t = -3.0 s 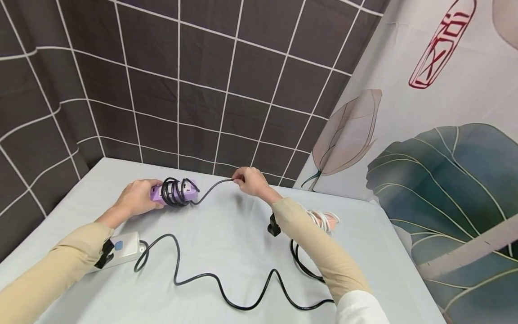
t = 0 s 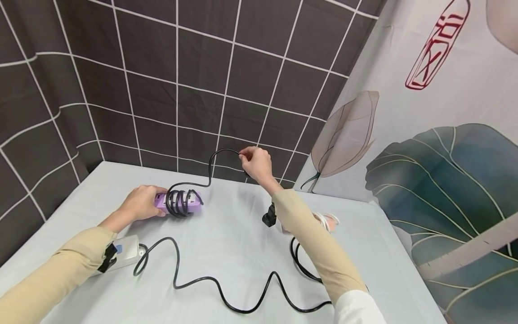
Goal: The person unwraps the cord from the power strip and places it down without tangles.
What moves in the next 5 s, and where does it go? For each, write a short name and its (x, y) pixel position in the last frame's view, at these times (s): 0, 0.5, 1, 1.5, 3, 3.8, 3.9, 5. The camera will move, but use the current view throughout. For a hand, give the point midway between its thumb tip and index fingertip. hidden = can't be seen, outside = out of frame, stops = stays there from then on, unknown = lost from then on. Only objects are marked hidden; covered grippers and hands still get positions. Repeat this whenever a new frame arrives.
purple power strip with black cord: (178, 202) (178, 203) (179, 203) (178, 202) (173, 196) (170, 192) stops
left hand: (167, 203) (167, 203) (169, 203) (168, 202) (162, 198) (158, 196) stops
right hand: (243, 155) (242, 155) (246, 160) (250, 168) (268, 180) (271, 187) (270, 186) (264, 194)

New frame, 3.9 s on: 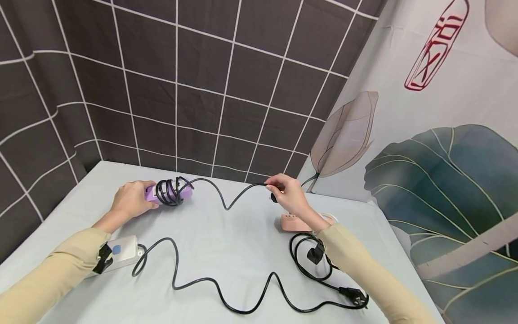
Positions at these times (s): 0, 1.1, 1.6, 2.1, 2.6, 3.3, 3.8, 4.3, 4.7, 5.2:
right hand: (269, 186) (263, 194) (263, 191) (264, 198) (267, 210) (243, 193) (224, 187) (210, 190) stops

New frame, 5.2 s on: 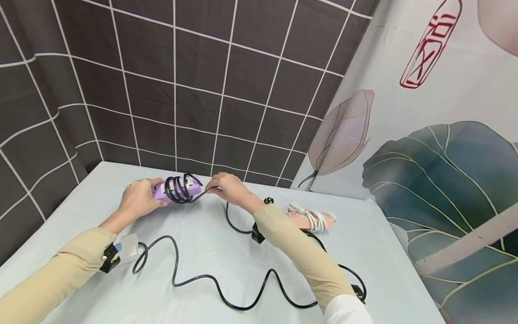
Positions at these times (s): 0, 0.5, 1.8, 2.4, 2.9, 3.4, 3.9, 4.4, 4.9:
purple power strip with black cord: (176, 189) (177, 190) (180, 197) (177, 200) (175, 199) (172, 197) (169, 196) stops
left hand: (165, 193) (166, 193) (168, 200) (165, 201) (163, 201) (161, 199) (158, 199) stops
right hand: (209, 191) (212, 185) (221, 176) (223, 176) (226, 181) (231, 188) (238, 197) (247, 200) (251, 195)

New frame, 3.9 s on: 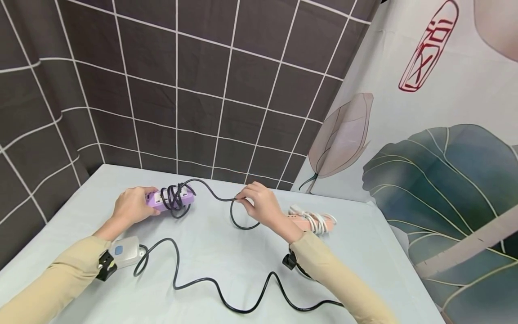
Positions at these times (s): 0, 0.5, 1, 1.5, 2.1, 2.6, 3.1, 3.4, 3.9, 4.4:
purple power strip with black cord: (170, 198) (169, 199) (169, 200) (174, 200) (176, 201) (179, 200) (180, 201) (180, 202) (180, 203) (181, 206)
left hand: (159, 201) (158, 202) (157, 203) (162, 204) (165, 204) (168, 204) (170, 205) stops
right hand: (239, 199) (248, 202) (252, 197) (253, 197) (236, 196) (206, 215) (210, 219) (212, 216) (221, 206) (221, 199)

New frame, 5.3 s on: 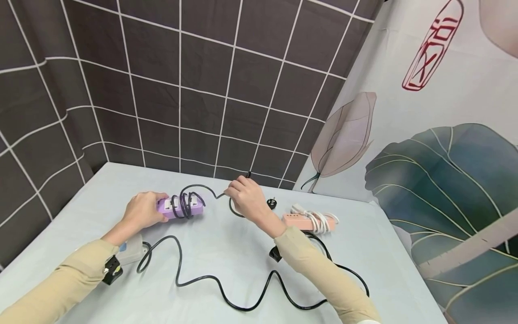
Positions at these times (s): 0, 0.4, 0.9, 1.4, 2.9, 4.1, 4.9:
purple power strip with black cord: (180, 206) (179, 207) (178, 205) (175, 205) (172, 199) (177, 199) (185, 203)
right hand: (231, 191) (234, 193) (238, 196) (242, 201) (248, 213) (240, 195) (229, 188)

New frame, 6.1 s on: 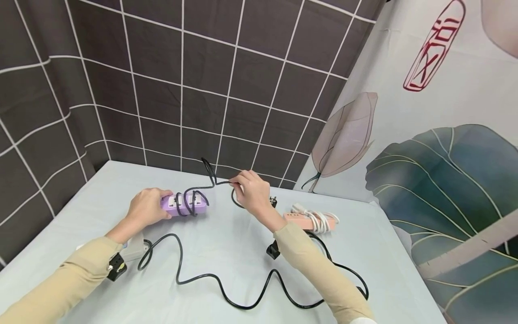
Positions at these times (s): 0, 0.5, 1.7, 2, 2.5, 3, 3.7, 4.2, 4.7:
purple power strip with black cord: (184, 203) (179, 201) (171, 195) (172, 197) (178, 197) (183, 199) (184, 200) (181, 203) (177, 201)
left hand: (173, 205) (166, 203) (158, 198) (161, 199) (166, 200) (171, 200) (172, 202) (170, 204) (164, 204)
right hand: (233, 182) (239, 185) (245, 219) (243, 228) (230, 232) (219, 210) (222, 209) (228, 206) (232, 211)

